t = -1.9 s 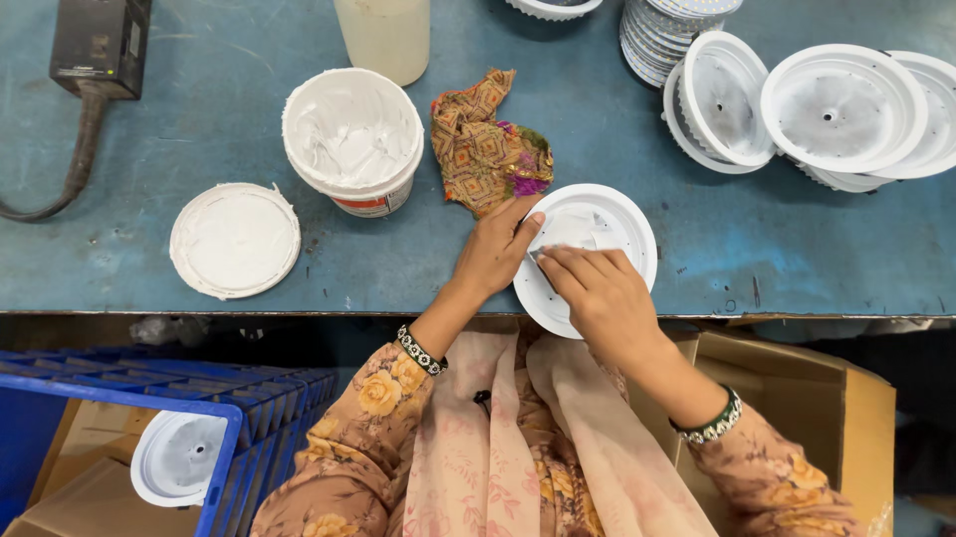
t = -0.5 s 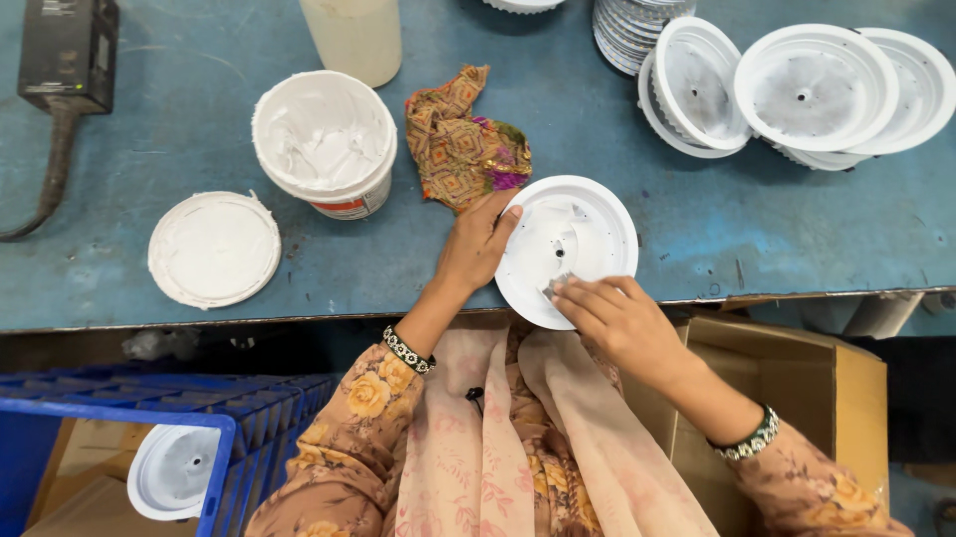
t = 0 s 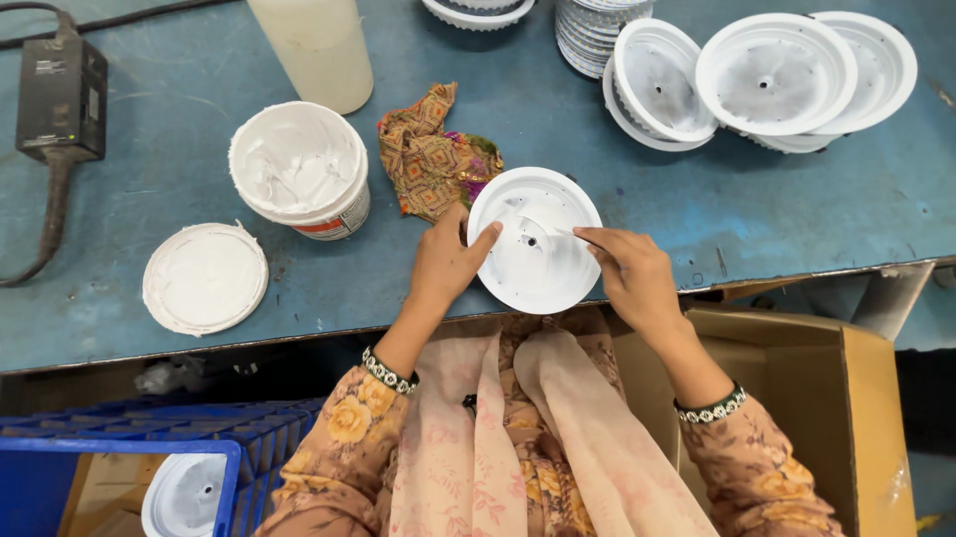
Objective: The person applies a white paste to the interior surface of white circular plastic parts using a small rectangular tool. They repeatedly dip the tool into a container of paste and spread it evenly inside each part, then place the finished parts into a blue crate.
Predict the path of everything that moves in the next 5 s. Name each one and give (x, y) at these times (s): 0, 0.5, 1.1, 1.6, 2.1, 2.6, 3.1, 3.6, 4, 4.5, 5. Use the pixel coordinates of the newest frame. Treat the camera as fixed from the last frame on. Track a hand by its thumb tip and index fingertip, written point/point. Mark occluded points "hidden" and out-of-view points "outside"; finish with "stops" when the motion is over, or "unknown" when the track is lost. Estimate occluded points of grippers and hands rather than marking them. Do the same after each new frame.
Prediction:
small metal scraper: (565, 233) (561, 280) (548, 264) (628, 211) (616, 222) (620, 244) (619, 240) (618, 235) (625, 229) (623, 227) (633, 223)
white round plastic housing: (535, 240) (540, 243) (538, 244) (560, 230) stops
round LED board: outside outside outside outside outside outside outside (592, 14) (570, 59) (587, 44) (587, 24)
left hand: (496, 225)/(471, 231) (492, 219)/(471, 239) (489, 220)/(469, 240) (516, 193)/(486, 208) (638, 10)/outside outside outside (637, 10)/(606, 6) (622, 41)/(589, 38) (586, 123)/(612, 22) (511, 21)/outside
right hand: (595, 251)/(581, 230) (587, 307)/(564, 282) (587, 297)/(553, 263) (641, 222)/(641, 209) (621, 228)/(617, 212) (615, 242)/(614, 227) (606, 238)/(605, 226) (622, 241)/(618, 232) (633, 232)/(629, 222) (631, 230)/(630, 221) (648, 227)/(643, 215)

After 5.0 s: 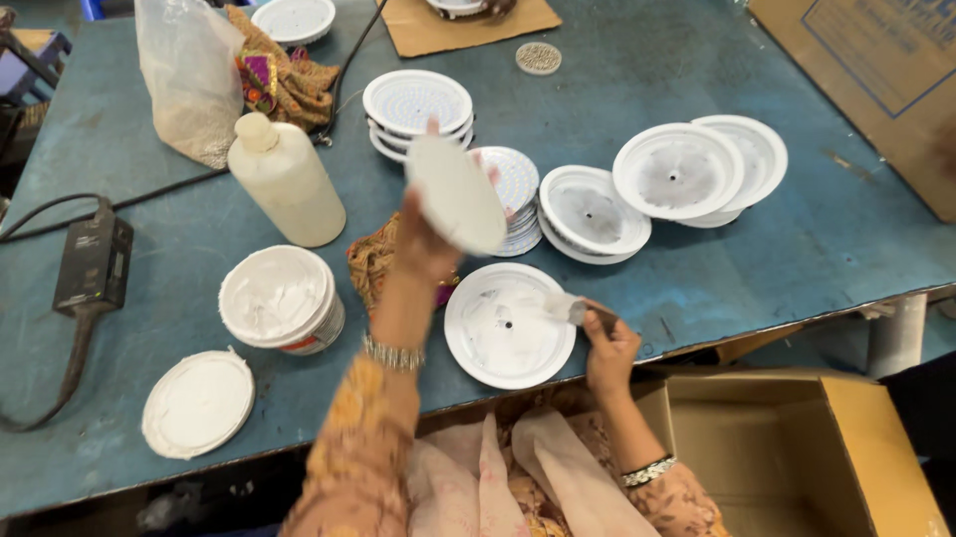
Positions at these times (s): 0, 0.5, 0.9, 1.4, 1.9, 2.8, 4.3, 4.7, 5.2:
small metal scraper: (577, 312) (475, 375) (439, 410) (463, 405) (481, 399) (473, 400) (474, 445) (480, 439) (505, 394)
round LED board: (456, 194) (418, 364) (404, 378) (428, 392) (433, 401) (432, 398) (426, 388) (435, 403) (450, 401)
left hand: (410, 195)/(431, 135) (374, 363)/(431, 285) (376, 373)/(413, 307) (408, 383)/(447, 304) (421, 398)/(455, 308) (426, 396)/(450, 310) (396, 375)/(427, 311) (411, 395)/(444, 305) (425, 396)/(469, 311)
right hand: (589, 314)/(585, 303) (510, 403)/(496, 383) (475, 455)/(443, 432) (507, 428)/(484, 411) (530, 425)/(504, 402) (515, 416)/(498, 402) (488, 477)/(482, 464) (533, 457)/(509, 445) (559, 416)/(530, 396)

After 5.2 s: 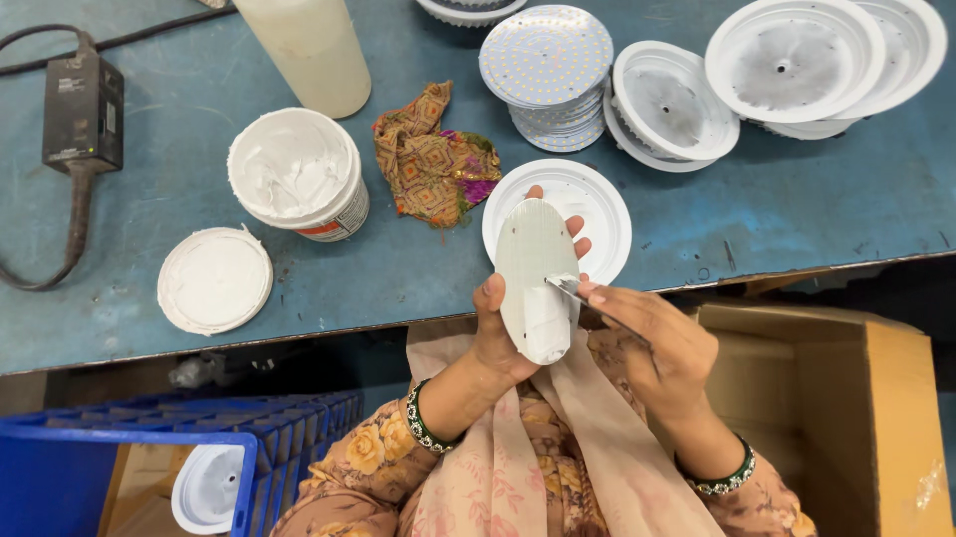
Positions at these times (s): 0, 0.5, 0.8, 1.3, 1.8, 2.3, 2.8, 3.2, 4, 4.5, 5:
small metal scraper: (571, 289) (562, 324) (540, 343) (571, 249) (502, 278) (344, 147) (313, 150) (314, 149) (427, 235) (450, 308) (472, 299)
round LED board: (536, 280) (518, 264) (502, 259) (526, 291) (497, 283) (397, 307) (370, 289) (375, 285) (407, 293) (446, 315) (476, 328)
left hand: (491, 278)/(534, 195) (477, 263)/(509, 188) (457, 252)/(489, 187) (482, 307)/(532, 202) (448, 287)/(510, 201) (325, 308)/(397, 231) (303, 286)/(374, 226) (303, 279)/(377, 222) (353, 319)/(412, 215) (399, 345)/(443, 225) (431, 361)/(474, 233)
right hand: (626, 319)/(602, 293) (601, 344)/(593, 327) (579, 360)/(563, 345) (597, 264)/(591, 242) (557, 324)/(531, 292) (378, 148)/(348, 127) (312, 155)/(318, 150) (313, 143)/(310, 141) (464, 250)/(438, 223) (490, 326)/(469, 310) (516, 330)/(496, 310)

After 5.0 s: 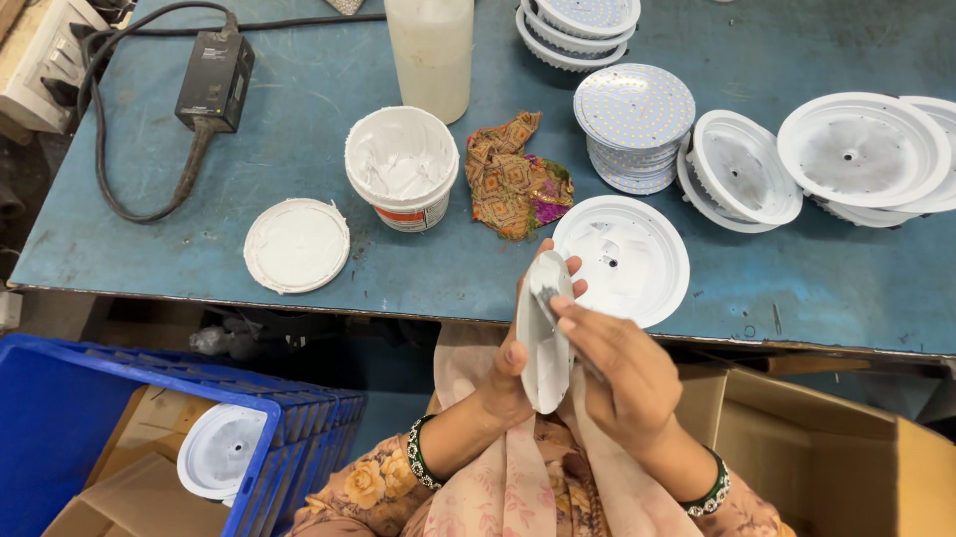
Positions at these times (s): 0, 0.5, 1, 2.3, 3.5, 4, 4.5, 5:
small metal scraper: (548, 303) (569, 274) (564, 339) (571, 338) (596, 329) (593, 313) (608, 286) (613, 333)
round LED board: (544, 331) (542, 329) (529, 315) (533, 309) (557, 291) (566, 289) (567, 277) (570, 267)
left hand: (512, 348)/(545, 248) (500, 332)/(551, 246) (474, 288)/(540, 242) (481, 276)/(548, 237) (524, 267)/(561, 221) (537, 262)/(569, 219) (522, 240)/(583, 211) (532, 230)/(581, 203)
right hand: (582, 339)/(574, 314) (603, 301)/(598, 284) (584, 361)/(584, 352) (602, 355)/(595, 342) (640, 352)/(624, 330) (638, 344)/(619, 317) (648, 312)/(637, 293) (653, 354)/(643, 332)

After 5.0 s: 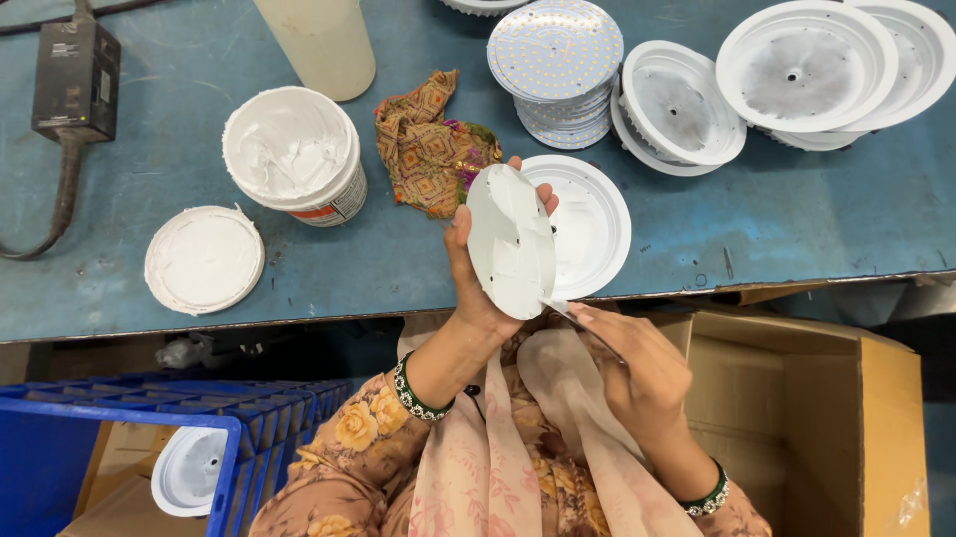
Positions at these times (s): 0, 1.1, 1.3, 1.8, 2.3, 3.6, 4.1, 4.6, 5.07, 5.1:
small metal scraper: (560, 309) (552, 243) (510, 253) (519, 253) (530, 234) (552, 269) (526, 333) (683, 207) (694, 206) (694, 205)
round LED board: (509, 242) (522, 265) (519, 264) (510, 271) (511, 275) (500, 266) (504, 267) (567, 220) (578, 220) (576, 219)
left hand: (458, 208)/(517, 167) (492, 237)/(538, 185) (474, 237)/(530, 188) (469, 247)/(528, 184) (474, 247)/(532, 191) (456, 228)/(517, 185) (448, 228)/(519, 184) (601, 267)/(603, 170) (555, 264)/(581, 229) (553, 266)/(580, 233)
right hand: (605, 325)/(590, 305) (586, 267)/(579, 246) (539, 293)/(519, 270) (565, 280)/(550, 262) (566, 253)/(555, 232) (598, 287)/(576, 267) (582, 344)/(560, 326) (708, 213)/(704, 202) stops

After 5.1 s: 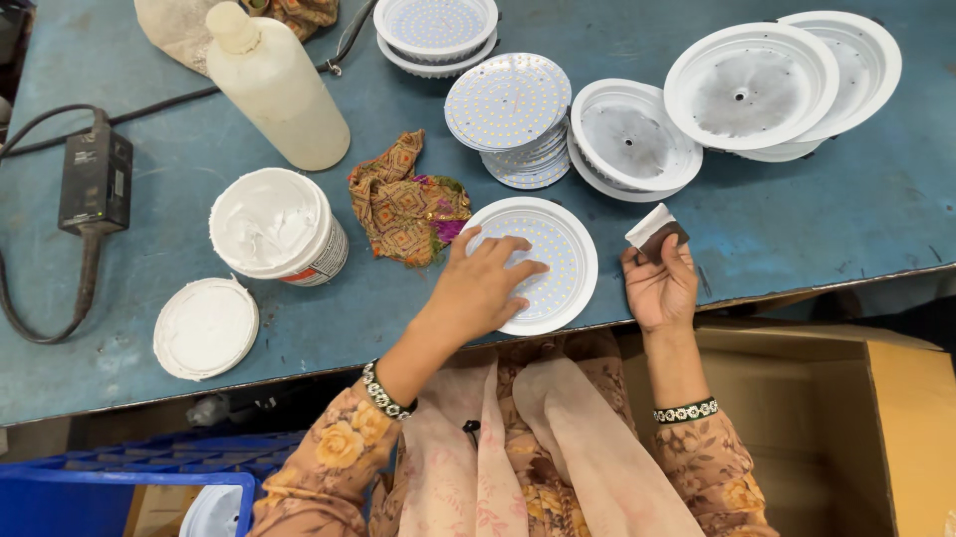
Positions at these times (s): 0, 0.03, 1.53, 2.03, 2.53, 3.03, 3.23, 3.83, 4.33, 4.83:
small metal scraper: (656, 233) (655, 232) (645, 226) (657, 236) (675, 238) (590, 255) (535, 260) (479, 264) (524, 285) (491, 279)
white round plastic housing: (527, 265) (526, 265) (437, 9) (420, 21) stops
round LED board: (529, 265) (527, 264) (437, 9) (423, 15) stops
white round plastic housing: (633, 136) (633, 136) (633, 136) (627, 126) (543, 214) (491, 282) (504, 292) (497, 293) (501, 296) (508, 285)
left hand: (522, 306)/(541, 270) (522, 308)/(541, 274) (467, 49)/(459, 40) (595, 158)/(604, 155) (518, 265)/(533, 258) (433, 276)/(415, 244) (470, 256)/(468, 257) (447, 257)/(455, 246) (452, 260)/(456, 247) (457, 255)/(456, 238)
right hand: (672, 237)/(668, 230) (671, 238)/(666, 231) (665, 226)/(657, 219) (682, 235)/(675, 226) (696, 243)/(689, 234) (611, 253)/(601, 243) (543, 266)/(537, 250) (497, 292)/(473, 270) (549, 319)/(520, 298) (525, 291)/(486, 273)

